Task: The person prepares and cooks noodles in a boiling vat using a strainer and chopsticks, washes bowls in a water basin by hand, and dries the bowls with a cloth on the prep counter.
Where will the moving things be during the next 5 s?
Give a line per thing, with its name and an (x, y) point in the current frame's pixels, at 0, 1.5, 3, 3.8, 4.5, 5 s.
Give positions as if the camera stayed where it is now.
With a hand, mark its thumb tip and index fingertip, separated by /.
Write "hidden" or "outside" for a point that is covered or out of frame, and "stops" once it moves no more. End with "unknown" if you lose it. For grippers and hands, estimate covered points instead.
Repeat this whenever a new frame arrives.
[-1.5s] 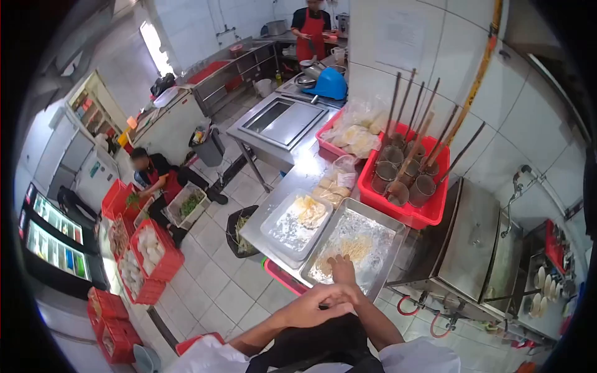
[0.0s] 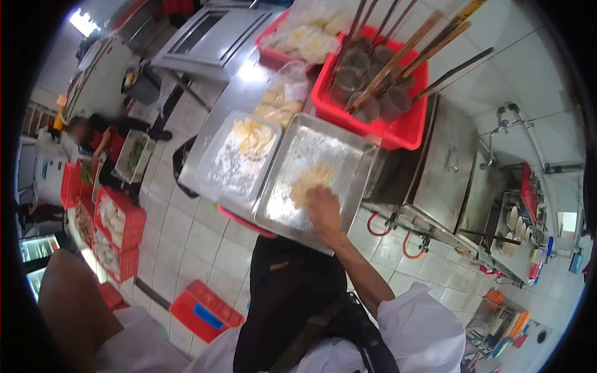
bundle of yellow noodles: hidden (326, 181) (314, 188) (314, 179) (309, 166) (358, 171)

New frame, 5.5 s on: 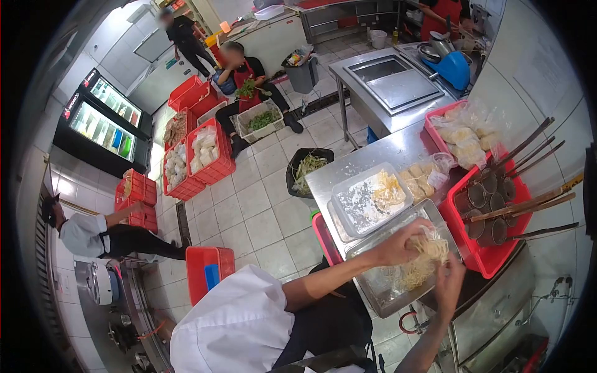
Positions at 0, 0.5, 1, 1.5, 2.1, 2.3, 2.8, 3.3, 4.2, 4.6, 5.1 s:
bundle of yellow noodles: (424, 258) (411, 258) (385, 284) (399, 275) (386, 287) (382, 289) (388, 287) (401, 285) (486, 230) (486, 238) (490, 241)
left hand: (422, 255)/(430, 236) (392, 260)/(401, 248) (383, 271)/(387, 264) (408, 246)/(417, 239) (377, 284)/(387, 275) (376, 283)/(388, 279) (377, 285)/(383, 285) (421, 265)/(418, 273) (480, 217)/(486, 223) (487, 237)/(492, 226) (515, 210)/(505, 212)
right hand: (438, 262)/(443, 253) (412, 271)/(423, 258) (398, 275)/(407, 264) (400, 287)/(406, 273) (388, 290)/(400, 276) (379, 297)/(388, 282) (381, 296)/(390, 282) (402, 281)/(410, 271) (485, 238)/(486, 228) (486, 227)/(486, 223) (436, 278)/(437, 270)

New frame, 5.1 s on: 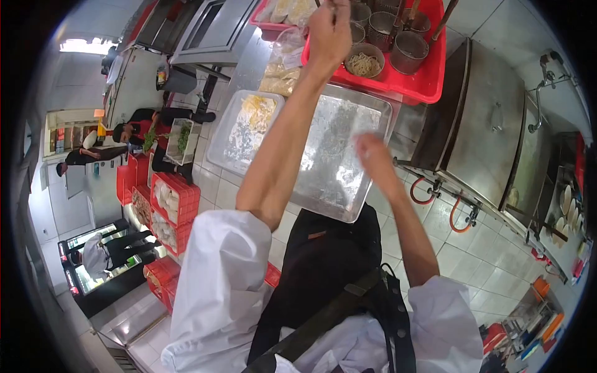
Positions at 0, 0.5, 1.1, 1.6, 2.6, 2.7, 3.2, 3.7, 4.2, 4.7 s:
bundle of yellow noodles: (362, 64) (280, 138) (289, 183) (325, 239) (537, 288) (542, 284) (566, 250) (568, 242) (544, 268) (494, 284)
wooden-handled noodle strainer: (350, 51) (234, 140) (262, 176) (286, 227) (546, 298) (550, 295) (571, 264) (573, 258) (550, 283) (501, 310)
blue water scoop with black handle: hidden hidden hidden hidden hidden hidden (529, 243) (529, 262) (528, 282) (544, 184)
left hand: (349, 5)/(348, 20) (166, 120)/(189, 142) (247, 155)/(251, 168) (241, 222)/(256, 220) (542, 306)/(536, 301) (546, 304)/(541, 299) (573, 282)/(567, 277) unknown
right hand: (362, 147)/(356, 138) (315, 176)/(315, 165) (304, 185)/(303, 178) (382, 248)/(384, 238) (562, 256)/(562, 248) (549, 267)/(547, 264) (526, 245)/(530, 243) (521, 230)/(522, 227) (534, 295)/(535, 296) (555, 193)/(554, 189)

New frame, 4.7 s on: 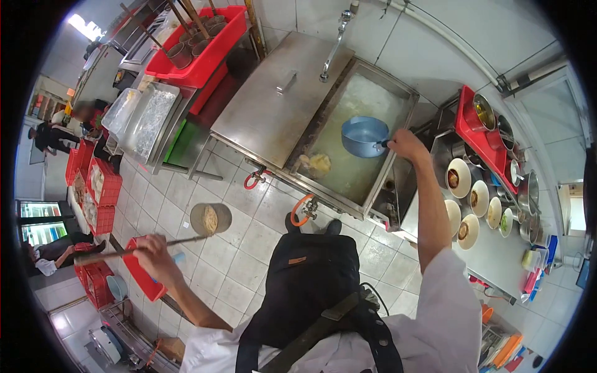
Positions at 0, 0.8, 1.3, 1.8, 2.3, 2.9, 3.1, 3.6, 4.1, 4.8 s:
bundle of yellow noodles: (210, 219) (204, 256) (231, 232) (235, 218) (241, 220) (237, 225) (240, 224) (231, 229) (222, 249) (225, 246)
wooden-handled noodle strainer: (189, 239) (184, 279) (205, 253) (207, 233) (208, 235) (208, 241) (209, 241) (206, 245) (202, 267) (202, 268)
blue water scoop with black handle: (365, 137) (363, 113) (369, 103) (373, 148) (394, 153) (428, 154) (432, 164) (371, 134) (359, 150) (378, 111)
left hand: (134, 251)/(152, 253) (140, 302)/(157, 299) (145, 270)/(165, 272) (142, 236)/(162, 239) (144, 236)/(165, 242) (145, 243)/(165, 249) (147, 243)/(167, 249) (153, 249)/(171, 253) (154, 276)/(171, 276) (147, 289)/(166, 289)
right hand: (393, 146)/(396, 144) (376, 114)/(379, 114) (373, 134)/(376, 140) (374, 191)/(375, 194) (390, 197)/(383, 201) (421, 204)/(410, 203) (426, 205)/(416, 206) (407, 147)/(406, 143) (392, 166)/(394, 161) (392, 113)/(397, 118)

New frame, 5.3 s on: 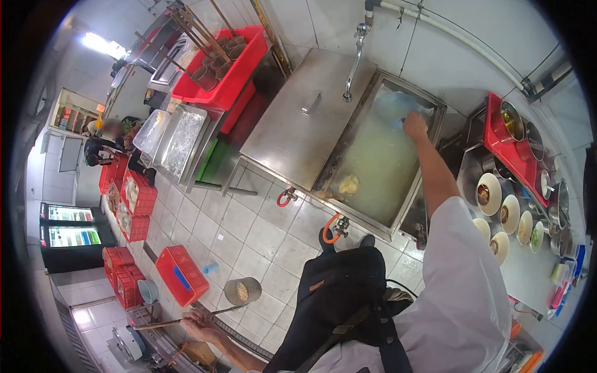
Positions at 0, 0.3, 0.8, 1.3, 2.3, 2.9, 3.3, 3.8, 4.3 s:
bundle of yellow noodles: (243, 292) (241, 279) (268, 247) (273, 248) hidden (415, 230) (452, 218) (400, 214) hidden
wooden-handled noodle strainer: (224, 310) (218, 300) (233, 263) (234, 259) (240, 265) (401, 249) (398, 213) (375, 205) (378, 219)
blue water scoop with black handle: (396, 110) (392, 115) (411, 174) (427, 187) (457, 284) (430, 259) (422, 256) stops
long cooking chopsticks: (426, 218) (426, 218) (426, 218) (426, 218) (426, 218) (426, 218) (426, 218) (426, 218) (442, 203)
left hand: (179, 322)/(196, 322) (168, 318)/(186, 317) (158, 285)/(181, 285) (158, 269)/(183, 274) (67, 313)/(75, 300) unknown
right hand: (408, 119)/(410, 120) (403, 141)/(408, 143) (413, 220)/(413, 220) (422, 234)/(415, 233) (469, 325)/(464, 325) (428, 257)/(432, 255) (431, 267)/(432, 265) (426, 254)/(428, 249) (455, 221)/(455, 219)

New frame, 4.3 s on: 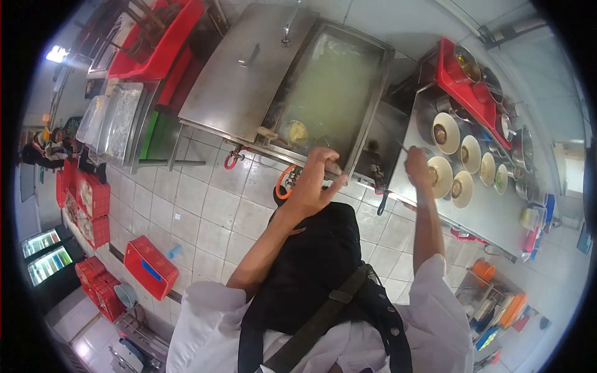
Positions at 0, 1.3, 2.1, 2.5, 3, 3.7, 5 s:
wooden-handled noodle strainer: (328, 159) (346, 138) stops
long cooking chopsticks: (396, 142) (339, 161) (340, 158) (340, 159) (339, 164) (340, 162) (333, 141)
left hand: (340, 172)/(333, 160) (239, 250)/(245, 250) (237, 246)/(243, 247) (237, 244)/(243, 245) (241, 246)/(247, 247) (242, 245)/(248, 245) (243, 240)/(248, 241)
right hand: (413, 158)/(413, 157) (342, 143)/(346, 144) (338, 142)/(343, 143) (339, 142)/(343, 142) (341, 152)/(343, 151) (343, 152)/(346, 151) (346, 150)/(348, 151)

